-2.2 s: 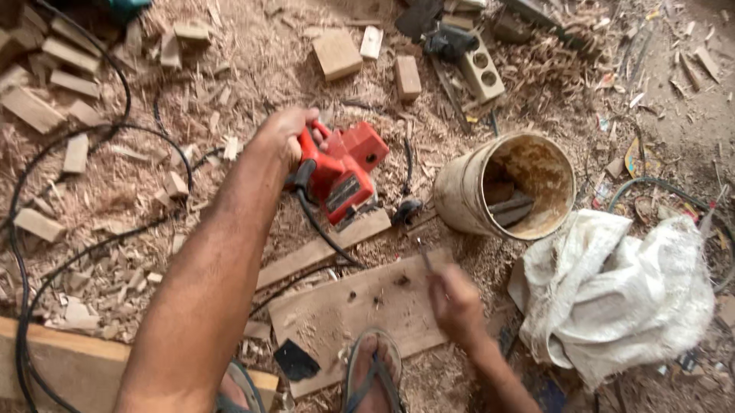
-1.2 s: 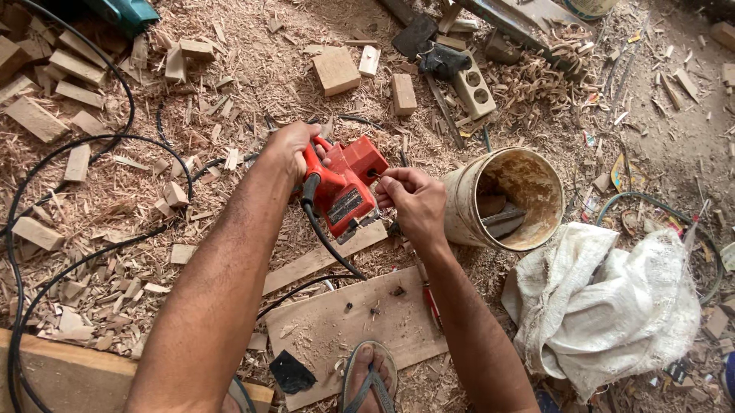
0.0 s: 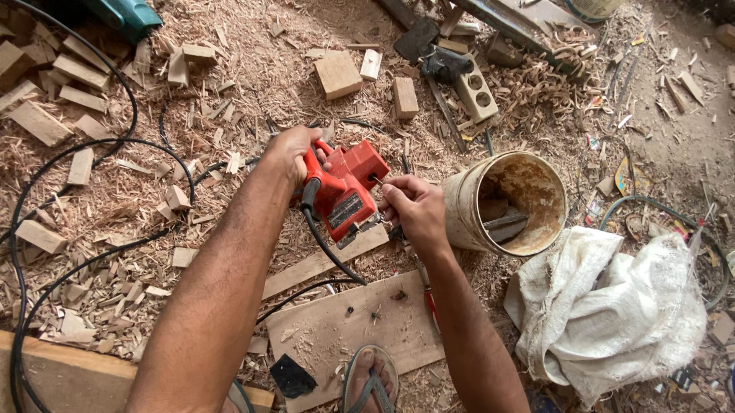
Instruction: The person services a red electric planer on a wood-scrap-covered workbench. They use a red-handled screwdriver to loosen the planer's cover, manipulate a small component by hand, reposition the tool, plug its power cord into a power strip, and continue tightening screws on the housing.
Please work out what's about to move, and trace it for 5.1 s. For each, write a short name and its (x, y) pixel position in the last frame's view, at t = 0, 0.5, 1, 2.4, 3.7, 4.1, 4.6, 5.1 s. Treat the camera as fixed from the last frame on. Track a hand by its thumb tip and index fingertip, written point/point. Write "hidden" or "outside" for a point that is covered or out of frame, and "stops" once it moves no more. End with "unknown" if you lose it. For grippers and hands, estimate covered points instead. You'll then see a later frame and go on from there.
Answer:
red electric planer: (346, 188) (345, 188) (344, 188) (348, 192) (315, 242) stops
small carbon brush with spring: (378, 180) (377, 182) (376, 183) hidden (408, 231) (438, 273) (434, 280) (438, 269)
left hand: (314, 131)/(325, 137) (313, 133)/(322, 138) (312, 134)/(321, 144) (323, 129)/(331, 135) (393, 264)/(396, 234) (432, 285)/(438, 268) (430, 285)/(430, 278) (431, 280)/(440, 272)
right hand: (386, 187)/(381, 186) (380, 181)/(380, 190) (383, 186)/(378, 188) (375, 195)/(384, 179) (419, 242)/(412, 232) (441, 288)/(442, 265) (439, 291)/(445, 274) (445, 288)/(443, 265)

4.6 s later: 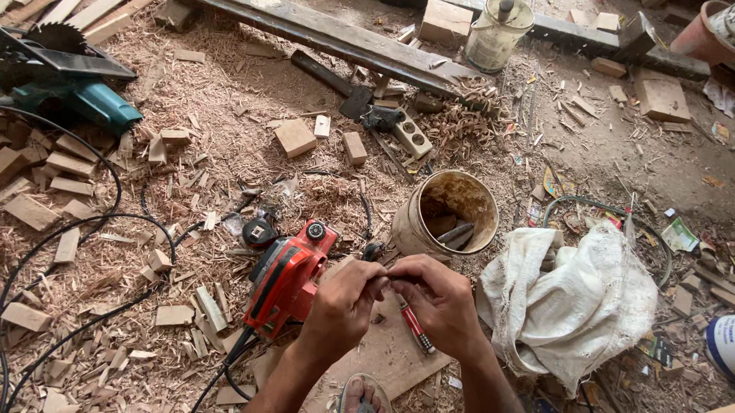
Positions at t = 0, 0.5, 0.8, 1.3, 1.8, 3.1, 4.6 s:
left hand: (385, 280)/(382, 274) (384, 275)/(392, 269) (391, 281)/(393, 268) (388, 283)/(386, 266) (378, 281)/(378, 262) (382, 279)/(384, 266) (366, 286)/(379, 257)

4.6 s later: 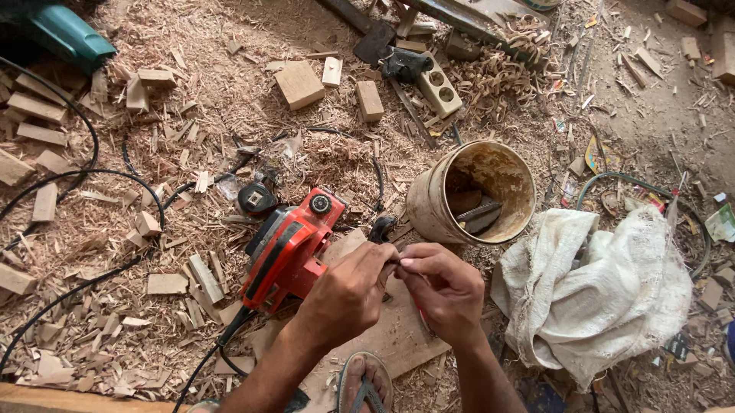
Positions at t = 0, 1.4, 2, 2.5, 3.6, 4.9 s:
small carbon brush with spring: (396, 262) (409, 277) (401, 279) (395, 276) (392, 283) (383, 277)
left hand: (376, 280)/(394, 249) (388, 290)/(403, 264) (385, 290)/(401, 267) (389, 283)/(394, 273) (387, 296)/(388, 283) (381, 286)/(381, 271)
right hand: (403, 273)/(403, 264) (422, 273)/(416, 300) (414, 277)/(413, 293) (403, 283)/(405, 270) (401, 284)/(401, 283) (393, 282)/(390, 269)

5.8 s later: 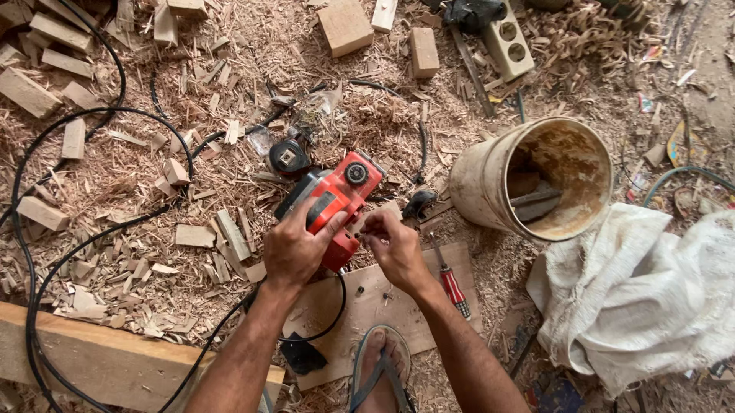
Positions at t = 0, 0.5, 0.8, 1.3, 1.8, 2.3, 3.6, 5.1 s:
red electric planer: (327, 209) (342, 228) (342, 220) (343, 218) (342, 218) (339, 220) stops
small carbon brush with spring: (359, 233) (362, 259) (352, 256) (346, 258) (348, 256) (351, 249) hidden hidden
left hand: (344, 220)/(319, 200) (351, 261)/(332, 232) (339, 247)/(323, 221) (331, 238)/(317, 211) (338, 234)/(322, 209) (345, 230)/(327, 205) (351, 225)/(336, 201) (351, 224)/(334, 202)
right hand: (367, 236)/(368, 222) (371, 263)/(373, 256) (365, 263)/(362, 255) (356, 262)/(352, 255) (356, 261)/(353, 255) (357, 252)/(354, 245) (356, 242)/(358, 240) (365, 252)/(355, 242)

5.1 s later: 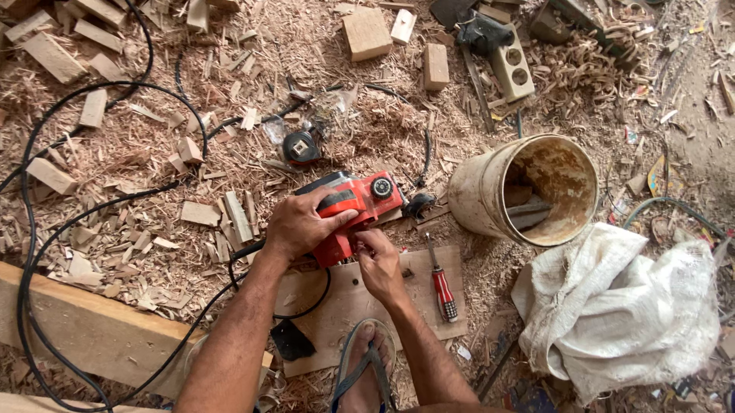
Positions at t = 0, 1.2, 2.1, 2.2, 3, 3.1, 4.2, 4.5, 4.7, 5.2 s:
small black brush cap: (355, 281) (375, 268) (354, 241) (353, 241) (352, 239) (351, 239) hidden hidden hidden hidden
right hand: (363, 247)/(354, 237) (380, 270)/(378, 263) (358, 242)/(355, 235) (355, 242)/(352, 235) (355, 241)/(352, 235) (354, 241)/(353, 236) (351, 238)/(353, 243) (354, 242)/(353, 236) stops

